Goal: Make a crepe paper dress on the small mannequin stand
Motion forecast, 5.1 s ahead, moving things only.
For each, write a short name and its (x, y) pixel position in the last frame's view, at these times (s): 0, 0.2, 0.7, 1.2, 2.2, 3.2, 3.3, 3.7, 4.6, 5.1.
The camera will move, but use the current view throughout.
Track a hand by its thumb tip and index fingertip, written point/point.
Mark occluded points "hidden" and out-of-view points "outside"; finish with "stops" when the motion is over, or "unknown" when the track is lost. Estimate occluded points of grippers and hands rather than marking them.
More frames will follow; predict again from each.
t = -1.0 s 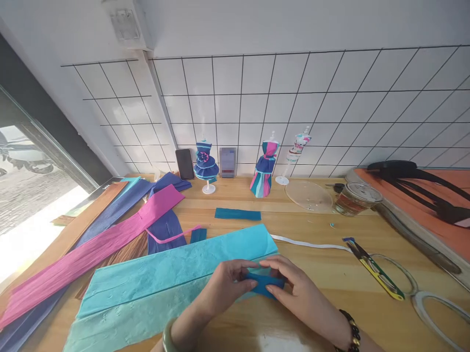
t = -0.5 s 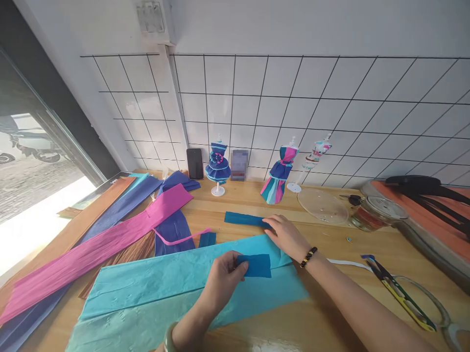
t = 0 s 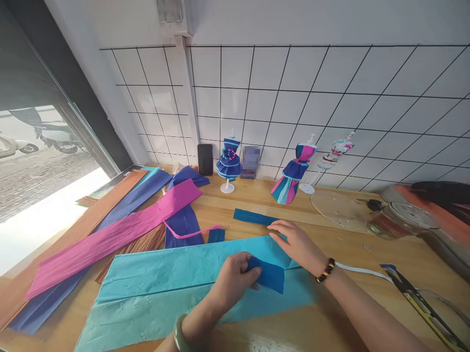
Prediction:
small dark teal crepe paper rectangle: (266, 275) (269, 276) (295, 305) (299, 308) (350, 338) stops
pink crepe paper sheet: (117, 234) (117, 234) (117, 234) (117, 234) hidden hidden (253, 277) (287, 289) (296, 276) (296, 276)
yellow and black scissors: (422, 308) (422, 308) (422, 308) (422, 308) (422, 308) (420, 302) (414, 298) (415, 302) (425, 310) (431, 327)
left hand: (266, 269)/(261, 270) (268, 270)/(261, 274) (282, 306)/(282, 296) (263, 268)/(264, 259) unknown
right hand: (273, 233)/(268, 231) (278, 260)/(270, 252) (308, 304)/(296, 288) (315, 309)/(310, 288) (330, 294)/(316, 288) (415, 302)/(408, 291) (420, 307)/(412, 295) (422, 309)/(410, 295) (444, 326)/(422, 311) (438, 333)/(419, 330)

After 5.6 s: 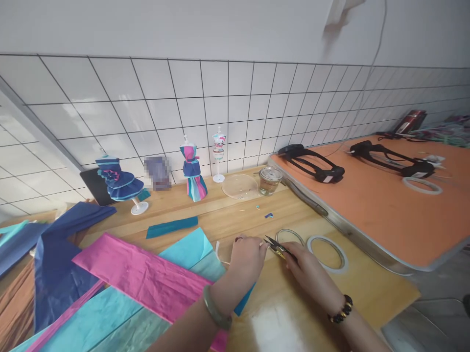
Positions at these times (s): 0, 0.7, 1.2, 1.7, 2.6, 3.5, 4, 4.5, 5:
pink crepe paper sheet: (147, 277) (147, 277) (147, 277) (147, 277) (142, 298) (139, 304) (146, 297) (155, 288) (158, 284)
yellow and black scissors: (281, 250) (286, 259) (305, 265) (308, 264) outside (239, 337) (249, 324) (262, 349) (267, 343)
thin tape roll with loose white strip: (290, 240) (272, 230) (239, 201) (232, 205) stops
left hand: (268, 245)/(266, 254) (268, 231)/(267, 234) (238, 199)/(238, 199) (223, 197)/(223, 204) (154, 341)/(163, 325) (160, 311)/(175, 340) (201, 321)/(213, 349) (217, 332)/outside (218, 337)/outside
right hand: (285, 251)/(276, 250) (300, 272)/(280, 254) (307, 270)/(300, 261) (304, 266)/(300, 256) outside unknown

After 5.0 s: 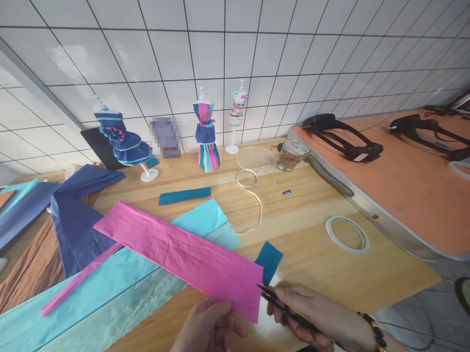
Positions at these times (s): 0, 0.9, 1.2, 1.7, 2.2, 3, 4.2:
pink crepe paper sheet: (181, 253) (183, 251) (181, 250) (177, 252) (172, 254) (168, 257) (153, 283)
yellow and black scissors: (288, 310) (276, 303) (275, 302) (275, 304) (273, 301) (273, 304) (240, 252)
left hand: (236, 299)/(237, 318) (238, 301)/(238, 318) (237, 301)/(239, 317) (237, 301)/(239, 318) (237, 301)/(240, 316) (238, 301)/(243, 319) (238, 295)/(248, 308)
right hand: (273, 283)/(275, 317) (261, 279)/(270, 310) (262, 282)/(270, 311) (261, 282)/(269, 312) (257, 275)/(265, 311) (256, 277)/(264, 316) (238, 258)/(236, 255)

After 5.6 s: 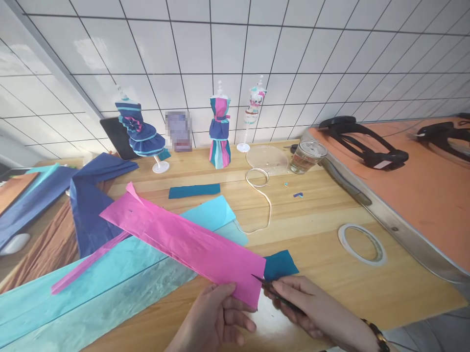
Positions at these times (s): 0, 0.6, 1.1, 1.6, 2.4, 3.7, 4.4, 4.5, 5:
yellow and black scissors: (278, 294) (267, 285) (263, 283) (261, 281) (267, 288) (241, 269) stops
left hand: (237, 283)/(252, 303) (239, 284)/(251, 303) (239, 284)/(251, 301) (239, 284)/(249, 301) (238, 285)/(250, 301) (236, 286)/(253, 303) (236, 286)/(252, 301) (230, 283)/(246, 298) (213, 272)/(221, 290)
right hand: (269, 277)/(274, 302) (256, 268)/(266, 294) (253, 269)/(265, 291) (252, 269)/(264, 291) (257, 270)/(268, 294) (242, 264)/(255, 288) stops

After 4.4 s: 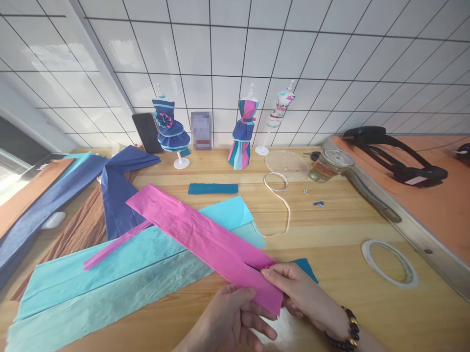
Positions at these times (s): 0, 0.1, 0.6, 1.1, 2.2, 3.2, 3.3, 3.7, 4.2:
yellow and black scissors: (264, 270) (264, 270) (264, 271) (299, 286) (258, 271) (254, 269) (254, 269) (252, 268) (256, 271)
left hand: (256, 286)/(272, 303) (250, 282)/(266, 299) (232, 270)/(240, 287) (232, 270)/(239, 290) (234, 274)/(241, 296) stops
right hand: (261, 268)/(271, 290) (261, 268)/(273, 290) (263, 267)/(274, 291) (293, 274)/(313, 307) (250, 256)/(259, 279) (249, 258)/(260, 277) (249, 258)/(261, 277) (247, 258)/(263, 276) (252, 260)/(262, 282)

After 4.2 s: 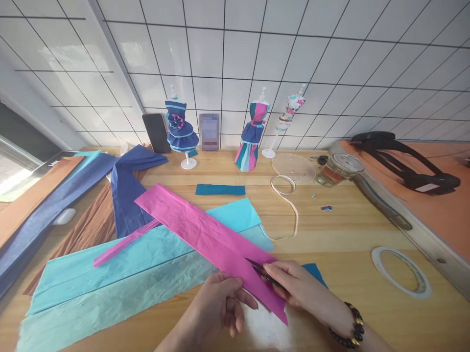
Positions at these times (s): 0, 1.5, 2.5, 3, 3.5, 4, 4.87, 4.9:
yellow and black scissors: (266, 274) (250, 259) (248, 262) (243, 259) (242, 258) stops
left hand: (246, 277)/(252, 296) (245, 278)/(251, 297) (221, 258)/(230, 273) (219, 259)/(227, 273) (219, 259)/(227, 272) (219, 259)/(229, 272) (219, 260)/(226, 274) (219, 260)/(226, 274)
right hand: (262, 263)/(272, 285) (245, 254)/(258, 274) (241, 250)/(249, 270) (235, 246)/(243, 266) (234, 247)/(245, 267) (233, 248)/(244, 266) (231, 246)/(242, 266) (230, 245)/(242, 266)

